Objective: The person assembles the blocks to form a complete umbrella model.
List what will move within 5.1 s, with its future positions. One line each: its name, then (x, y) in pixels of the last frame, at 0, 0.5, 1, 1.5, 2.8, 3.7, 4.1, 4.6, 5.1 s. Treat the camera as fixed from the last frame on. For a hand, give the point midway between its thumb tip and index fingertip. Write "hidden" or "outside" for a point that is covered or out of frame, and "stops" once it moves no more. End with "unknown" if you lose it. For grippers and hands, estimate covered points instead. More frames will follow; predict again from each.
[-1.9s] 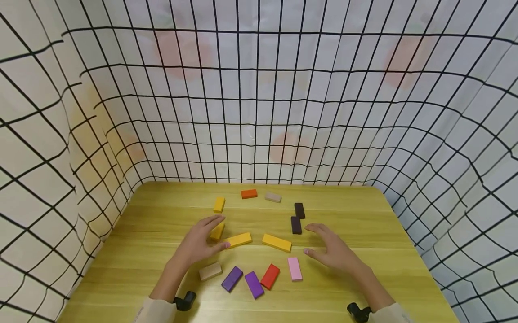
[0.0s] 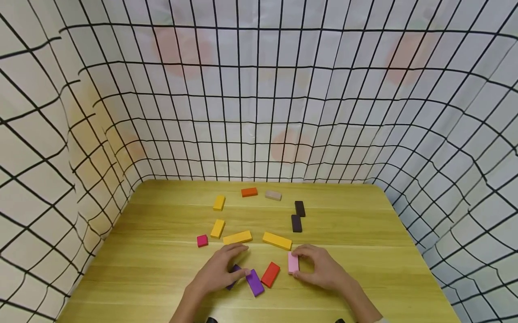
pink block: (293, 263) (283, 255) (270, 255) (266, 245) (264, 238) stops
long yellow block: (277, 240) (277, 240) (274, 238) (270, 230) (272, 223) stops
right hand: (294, 263) (284, 255) (271, 255) (268, 246) (267, 239) stops

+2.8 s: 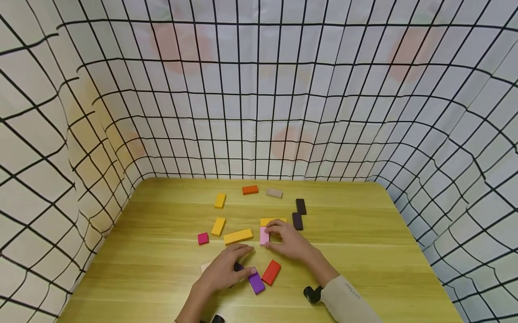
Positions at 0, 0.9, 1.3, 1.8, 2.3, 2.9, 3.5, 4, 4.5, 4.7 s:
red rectangular block: (271, 272) (271, 272) (271, 272) (270, 275) (270, 277) (263, 261) (262, 257) stops
left hand: (259, 258) (273, 264) (277, 271) (276, 274) (275, 275) (269, 260) (267, 255) (268, 255) (269, 248) (270, 247)

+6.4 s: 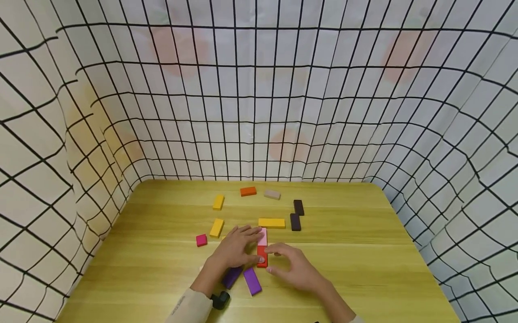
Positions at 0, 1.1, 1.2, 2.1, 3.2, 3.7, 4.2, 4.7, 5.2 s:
bright purple block: (253, 282) (253, 282) (253, 282) (261, 282) (263, 279) stops
right hand: (269, 259) (255, 286) (255, 286) (261, 282) (264, 279) (264, 277) (265, 275) (266, 271) (274, 251)

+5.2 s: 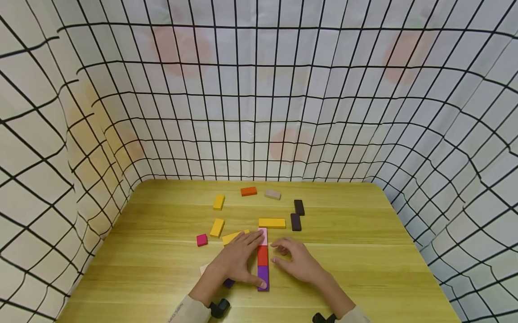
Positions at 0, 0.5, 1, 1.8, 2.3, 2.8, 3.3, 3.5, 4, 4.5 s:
right hand: (274, 251) (277, 228) (274, 221) (272, 221) (272, 222) (272, 223) (271, 223) (271, 223) (271, 224) (268, 234)

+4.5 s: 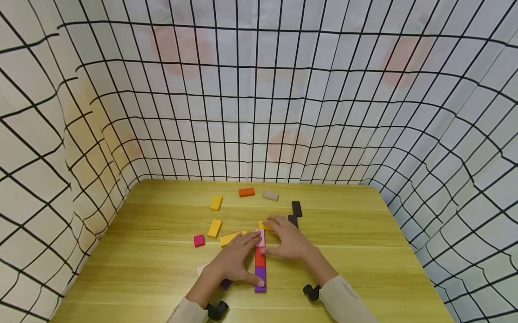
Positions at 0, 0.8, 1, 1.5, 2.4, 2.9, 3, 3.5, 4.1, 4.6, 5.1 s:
long yellow block: (231, 238) (231, 238) (231, 238) (231, 238) (231, 238) (237, 239) (237, 238) (239, 237) (243, 225) (249, 224) (250, 224)
left hand: (267, 257) (267, 257) (267, 257) (267, 258) (255, 248) (242, 238) (241, 238) (241, 237) (245, 224) (251, 222) (253, 224)

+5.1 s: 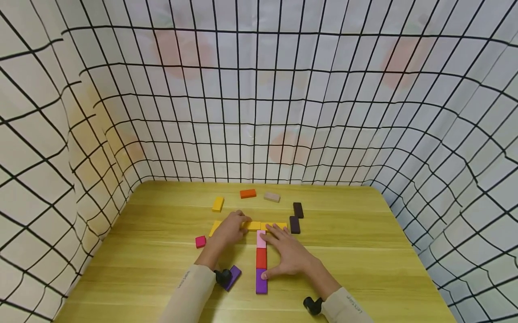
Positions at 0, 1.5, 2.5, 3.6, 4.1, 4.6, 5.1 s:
left hand: (254, 226) (255, 226) (268, 249) unknown

